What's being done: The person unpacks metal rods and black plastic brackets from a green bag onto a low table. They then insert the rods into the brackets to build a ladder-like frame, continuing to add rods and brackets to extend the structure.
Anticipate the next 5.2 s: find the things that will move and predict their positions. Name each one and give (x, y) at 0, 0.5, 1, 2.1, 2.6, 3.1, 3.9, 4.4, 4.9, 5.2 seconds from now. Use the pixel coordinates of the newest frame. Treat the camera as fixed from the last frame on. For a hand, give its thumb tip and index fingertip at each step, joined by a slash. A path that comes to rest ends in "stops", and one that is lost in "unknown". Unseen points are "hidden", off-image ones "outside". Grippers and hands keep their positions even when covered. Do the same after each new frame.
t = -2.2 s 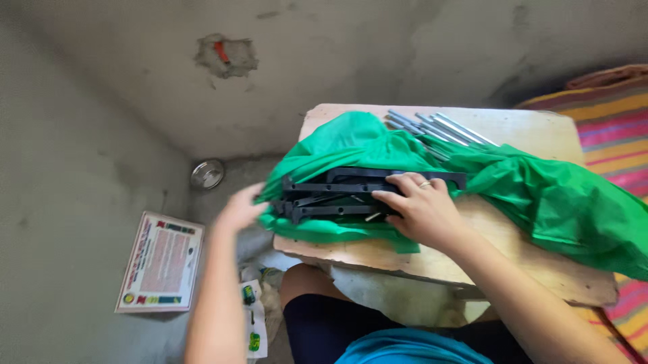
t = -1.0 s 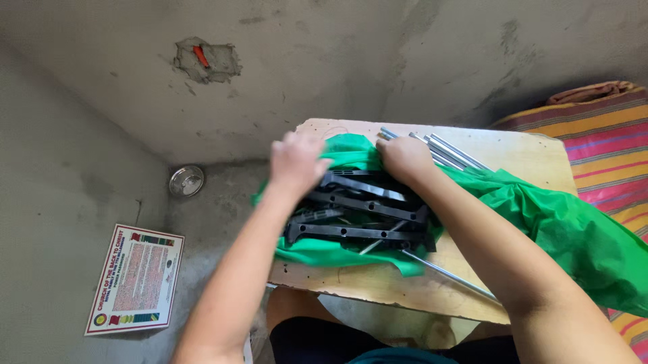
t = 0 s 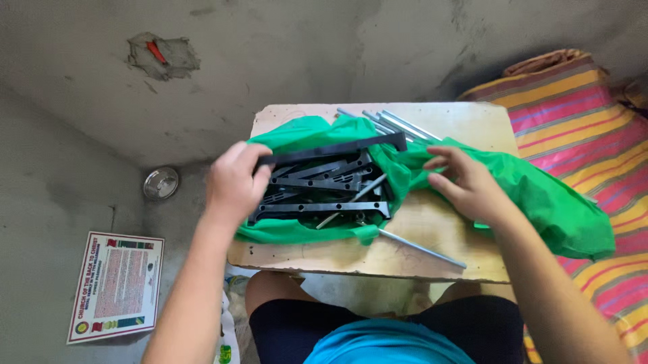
black plastic bracket: (326, 152) (370, 219) (342, 243) (320, 249) (340, 249) (348, 248) (370, 265) (401, 263) (455, 264) (460, 256)
silver metal rod: (400, 240) (400, 240) (405, 237) (500, 247) (554, 256) (582, 240) (495, 316) (511, 327) (559, 332) outside
left hand: (269, 164)/(266, 154) (343, 252)/(341, 229) (359, 230)/(367, 225) (324, 217)/(333, 210) (356, 227)/(349, 222) (377, 232)/(361, 223) (391, 244)/(382, 231) (422, 271)/(410, 256) (422, 290)/(405, 264) (419, 280)/(424, 257)
right hand: (430, 178)/(428, 151) (418, 202)/(410, 185) (427, 262)/(423, 233) (558, 258)/(573, 251) (604, 257)/(613, 247) (630, 251)/(632, 237) (446, 283)/(433, 260) (480, 251)/(459, 232) (547, 283)/(543, 279) (536, 324)/(551, 305)

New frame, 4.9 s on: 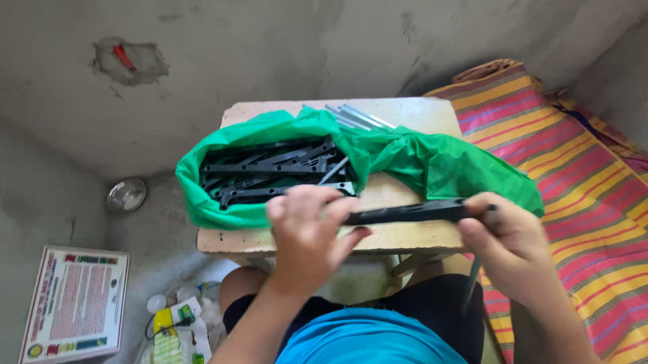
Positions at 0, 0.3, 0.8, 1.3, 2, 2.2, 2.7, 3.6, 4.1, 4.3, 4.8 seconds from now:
black plastic bracket: (390, 214) (394, 209) (365, 179) (329, 170) (334, 168) (332, 169) (331, 171) (319, 174) (285, 174) (269, 186) (280, 187)
silver metal rod: (478, 263) (490, 282) (483, 286) (497, 262) (469, 239) (469, 240) (468, 232) (466, 230) (430, 211) (421, 204) (422, 230)
left hand: (363, 236)/(345, 211) (362, 232)/(368, 217) (365, 219)/(388, 211) (324, 212)/(343, 210) (327, 215)/(348, 211) (325, 216)/(346, 211) (325, 216)/(345, 212) (312, 221)/(333, 216) (297, 223)/(304, 219) (288, 227)/(292, 220) (284, 192)/(295, 193)
right hand: (464, 223)/(462, 222) (457, 254)/(464, 235) (403, 288)/(403, 255) (399, 264)/(390, 244) (378, 258)/(372, 248) (380, 260)/(362, 240) (373, 253)/(359, 239) (341, 252)/(345, 246) (351, 239)/(349, 220) (370, 230)/(381, 222) (381, 180)/(385, 168)

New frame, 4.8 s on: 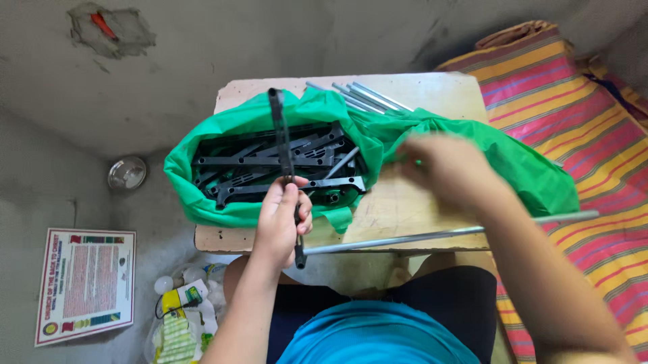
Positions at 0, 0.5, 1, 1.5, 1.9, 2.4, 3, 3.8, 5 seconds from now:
black plastic bracket: (288, 179) (299, 180) (297, 186) (252, 195) (218, 203) (266, 203) (324, 228) (340, 237) (323, 256)
silver metal rod: (448, 234) (452, 238) (439, 239) (401, 208) (374, 202) (441, 242) (484, 314) (480, 318) (431, 286)
silver metal rod: hidden (434, 130) (417, 119) (300, 65) (203, 71) (482, 150) (501, 208) (501, 210) (499, 225)
left hand: (292, 185)/(305, 185) (301, 185)/(314, 185) (299, 189)/(311, 189) (254, 194)/(267, 192) (219, 204)/(234, 199) (262, 209)/(278, 200) (321, 241)/(334, 242) (338, 253)/(351, 250) (327, 208)/(347, 201)
right hand: (402, 172)/(407, 158) (385, 108)/(387, 107) (325, 78)/(330, 76) (207, 31)/(209, 23) (141, 79)/(126, 64) (388, 180)/(377, 163) (428, 197)/(420, 184) (413, 201)/(405, 191) (398, 220)/(391, 210)

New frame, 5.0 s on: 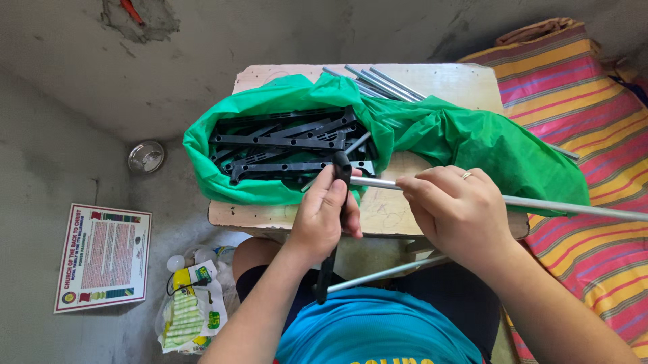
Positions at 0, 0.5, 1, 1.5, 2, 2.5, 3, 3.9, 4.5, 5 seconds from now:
black plastic bracket: (332, 227) (336, 237) (331, 241) (342, 242) (329, 200) (297, 183) (277, 169) (241, 165) (184, 194) (279, 204)
silver metal rod: (435, 261) (458, 289) (454, 283) (489, 296) (493, 269) (453, 237) (425, 212) (405, 195) (374, 211) (431, 253)
silver metal rod: (506, 200) (500, 197) (495, 191) (500, 173) (495, 120) (455, 92) (423, 71) (387, 50) (349, 46) (424, 106)
silver metal rod: hidden hidden hidden hidden hidden hidden (459, 118) (392, 90) (284, 80) (478, 180)
left hand: (339, 181)/(358, 178) (332, 185)/(355, 189) (331, 191)/(347, 194) (331, 189)/(350, 182) (327, 210)/(341, 215) (294, 192)/(312, 197) (273, 177)/(293, 181) (240, 176)/(262, 177) (189, 215)/(215, 209) (275, 212)/(289, 196)
right hand: (407, 194)/(401, 184) (397, 198)/(390, 189) (372, 199)/(387, 194) (372, 189)/(385, 185) (377, 146)/(379, 122) (418, 186)/(418, 176) (390, 84)/(393, 86) (322, 66)/(323, 61) (226, 132)/(208, 126) (401, 183)/(399, 174)

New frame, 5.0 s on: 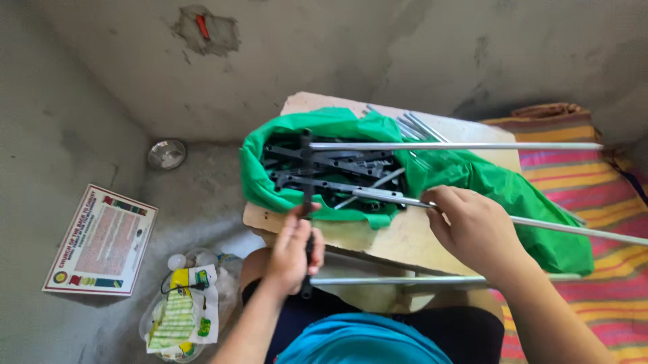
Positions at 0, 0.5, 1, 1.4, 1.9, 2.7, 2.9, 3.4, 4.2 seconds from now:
black plastic bracket: (307, 212) (336, 230) (336, 229) (336, 231) (332, 231) (328, 233) (332, 230) (338, 234) (341, 235)
silver metal rod: (446, 279) (467, 299) (478, 309) (460, 312) (446, 289) (440, 290) (482, 307) (491, 316) (474, 324)
silver metal rod: (456, 146) (479, 174) (491, 178) (471, 195) (455, 184) (477, 185) (490, 181) (494, 180) (497, 202)
silver metal rod: (501, 217) (499, 234) (494, 236) (495, 235) (492, 238) (483, 228) (495, 228) (498, 232) (496, 246)
left hand: (303, 219)/(316, 206) (333, 230)/(346, 225) (334, 230)/(347, 227) (331, 222)/(347, 235) (328, 216)/(340, 211) (327, 202)/(342, 204) (327, 201)/(346, 204) (336, 202)/(353, 206) (345, 212)/(358, 218)
right hand: (428, 210)/(428, 202) (418, 227)/(416, 219) (412, 229)/(412, 223) (414, 232)/(414, 223) (403, 228)/(403, 223) (404, 228)/(405, 222) (412, 229)/(407, 221) (423, 234)/(415, 223) (410, 241)/(416, 237)

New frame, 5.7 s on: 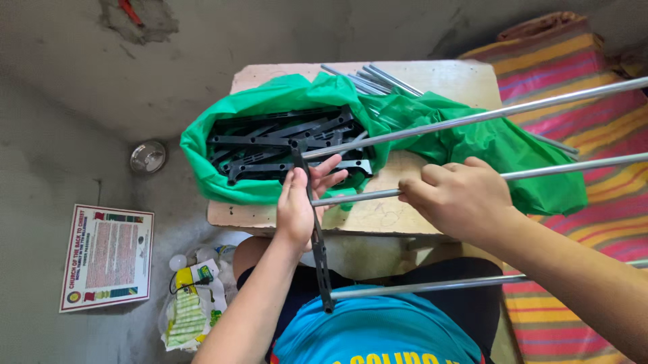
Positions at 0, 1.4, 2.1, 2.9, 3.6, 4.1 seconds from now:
black plastic bracket: (313, 224) (323, 234) (321, 226) (325, 226) (310, 213) (308, 216)
silver metal rod: (491, 281) (420, 288) (482, 257) (479, 251) (476, 251) (459, 288)
silver metal rod: (476, 117) (480, 128) (477, 143) (482, 148) (464, 107) (465, 129)
silver metal rod: (484, 179) (486, 186) (483, 191) (486, 194) (471, 164) (469, 190)
left hand: (296, 168)/(316, 171) (302, 182)/(325, 189) (302, 182)/(326, 192) (302, 175)/(333, 187) (295, 191)/(323, 193) (299, 192)/(328, 192)
right hand: (403, 198)/(413, 190) (380, 209)/(400, 201) (399, 172)/(373, 160) (376, 171)/(390, 165) (401, 192)/(394, 171) (403, 200)/(395, 192)

